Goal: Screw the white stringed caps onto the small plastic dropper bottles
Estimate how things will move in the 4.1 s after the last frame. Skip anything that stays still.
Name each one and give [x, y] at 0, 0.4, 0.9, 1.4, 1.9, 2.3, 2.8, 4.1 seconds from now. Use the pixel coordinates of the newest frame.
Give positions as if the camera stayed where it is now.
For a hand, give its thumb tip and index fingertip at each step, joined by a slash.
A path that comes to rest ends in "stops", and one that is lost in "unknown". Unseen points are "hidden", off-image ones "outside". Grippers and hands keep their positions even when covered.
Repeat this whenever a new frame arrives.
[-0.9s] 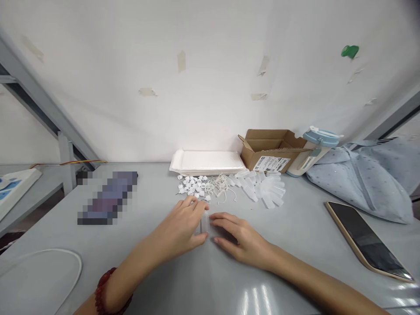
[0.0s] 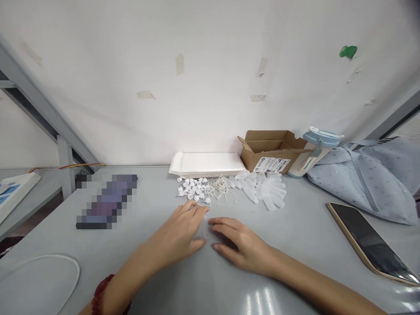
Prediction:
white stringed cap: hidden hidden hidden hidden hidden [215, 185] [194, 197] [206, 218]
left hand: [198, 236]/[210, 217] [206, 222]/[207, 204] [193, 201]/[198, 200] [207, 200]/[212, 196] [224, 191]/[223, 198] [216, 184]/[214, 191] [195, 194]/[194, 202] [213, 212]/[212, 215]
right hand: [217, 248]/[208, 231] [218, 247]/[208, 230] [221, 236]/[211, 222] [241, 197]/[235, 189] [246, 196]/[239, 189] [245, 192]/[238, 181] [248, 184]/[240, 177] [232, 224]/[229, 225]

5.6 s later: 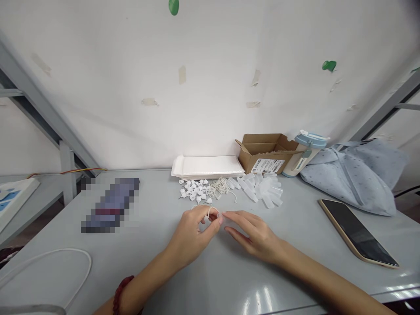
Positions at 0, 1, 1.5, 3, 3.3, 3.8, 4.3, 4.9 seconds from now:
small translucent dropper bottle: [226, 220] [229, 220] [227, 224] [214, 227] stops
white stringed cap: [211, 212] [226, 211] [223, 211] hidden hidden hidden hidden hidden
left hand: [220, 218]/[222, 224] [223, 225]/[228, 216] [227, 232]/[229, 214] [213, 233]/[218, 221] [212, 234]/[218, 223] [213, 232]/[218, 223] [217, 236]/[215, 223] [214, 211]/[213, 211]
right hand: [230, 229]/[222, 216] [229, 218]/[225, 213] [229, 217]/[221, 212] [223, 230]/[213, 223] [223, 232]/[212, 222] [223, 232]/[212, 221] [223, 232]/[214, 225] [241, 197]/[235, 190]

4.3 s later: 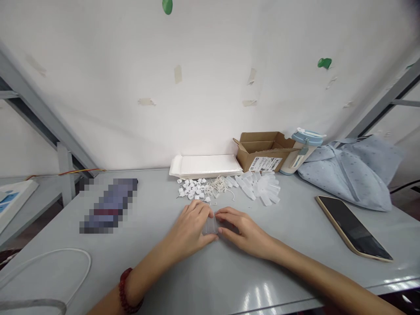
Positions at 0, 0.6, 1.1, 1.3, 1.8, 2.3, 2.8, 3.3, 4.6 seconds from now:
small translucent dropper bottle: hidden hidden hidden hidden [245, 196] [232, 206] [222, 210] [223, 213] [225, 215]
white stringed cap: hidden hidden hidden hidden [206, 198] [215, 211] [212, 213] [210, 213] [216, 214]
left hand: [215, 234]/[213, 221] [212, 210]/[211, 209] [226, 189]/[223, 195] [225, 188]/[225, 194] [206, 195]/[206, 203] [216, 209]/[217, 218] [215, 208]/[216, 219] [216, 208]/[212, 211] [220, 214]/[224, 215]
right hand: [221, 230]/[212, 223] [238, 195]/[233, 189] [249, 193]/[245, 187] [247, 195]/[245, 191] [242, 197]/[238, 193] [230, 210]/[224, 203] [230, 212]/[218, 203] [228, 220]/[215, 204] [228, 222]/[218, 205]

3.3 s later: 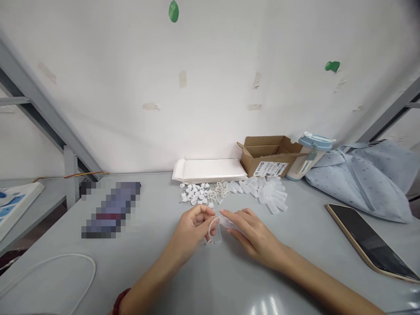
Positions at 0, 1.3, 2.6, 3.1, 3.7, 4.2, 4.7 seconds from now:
small translucent dropper bottle: [227, 222] [229, 224] [230, 225] [233, 220] [233, 224] [233, 229] [227, 234]
white stringed cap: [213, 221] [220, 223] [222, 222] [226, 215] [229, 213] [230, 216] hidden
left hand: [220, 217]/[216, 219] [224, 223]/[228, 224] [223, 223]/[223, 233] [222, 227]/[229, 221] [228, 236]/[235, 218] [231, 237]/[236, 220] [226, 242]/[232, 223]
right hand: [232, 229]/[219, 213] [232, 232]/[222, 214] [232, 231]/[223, 220] [232, 222]/[225, 217] [234, 217]/[227, 215] [233, 218]/[227, 218] [230, 224]/[226, 228]

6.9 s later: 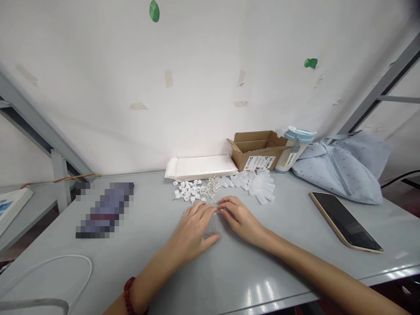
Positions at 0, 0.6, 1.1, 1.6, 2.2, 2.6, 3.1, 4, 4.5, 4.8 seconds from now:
small translucent dropper bottle: hidden hidden hidden hidden hidden [242, 190] [238, 196] [226, 210] [228, 206] [228, 204]
white stringed cap: hidden hidden hidden hidden hidden [214, 186] [211, 198] [221, 205] [225, 200] [226, 195]
left hand: [218, 234]/[220, 212] [212, 199]/[216, 199] [217, 197]/[217, 203] [206, 178]/[211, 178] [204, 169]/[209, 168] [212, 187]/[217, 180] [207, 198]/[211, 199] [214, 209]/[225, 205] [215, 216]/[229, 213] [217, 219]/[229, 212]
right hand: [223, 209]/[217, 212] [234, 192]/[227, 186] [235, 195]/[221, 187] [232, 195]/[222, 189] [238, 188]/[233, 190] [242, 189]/[239, 190] [236, 199]/[234, 199] [222, 214]/[226, 216] [224, 209]/[227, 214] [226, 208]/[222, 192]

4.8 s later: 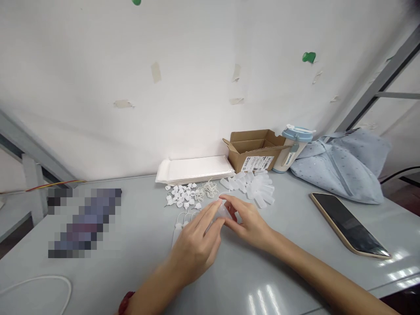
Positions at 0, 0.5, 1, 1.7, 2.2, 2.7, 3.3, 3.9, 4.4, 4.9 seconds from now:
small translucent dropper bottle: [177, 234] [177, 234] [177, 234] [177, 234] hidden hidden [176, 237] [178, 240] [181, 240] [185, 240]
small translucent dropper bottle: [224, 211] [226, 210] [225, 215] [224, 217] [218, 225] [219, 228] [219, 229] [218, 228] [217, 228] hidden
white stringed cap: [222, 201] [222, 207] [221, 211] [220, 208] [214, 214] [215, 217] [215, 217] [214, 218] [214, 218] hidden
left hand: [212, 229]/[226, 221] [215, 227]/[227, 215] [214, 227]/[228, 217] [220, 228]/[226, 210] [214, 232]/[212, 219] [215, 237]/[216, 225] [192, 254]/[184, 204] [197, 247]/[191, 208] [198, 246]/[194, 208] [196, 211]/[200, 199]
right hand: [222, 215]/[217, 197] [223, 213]/[219, 197] [221, 219]/[220, 209] [219, 218]/[222, 216] [219, 216]/[219, 221] [223, 218]/[219, 223] [216, 263]/[208, 211] [207, 253]/[205, 211] [206, 251]/[203, 212] [215, 218]/[214, 200]

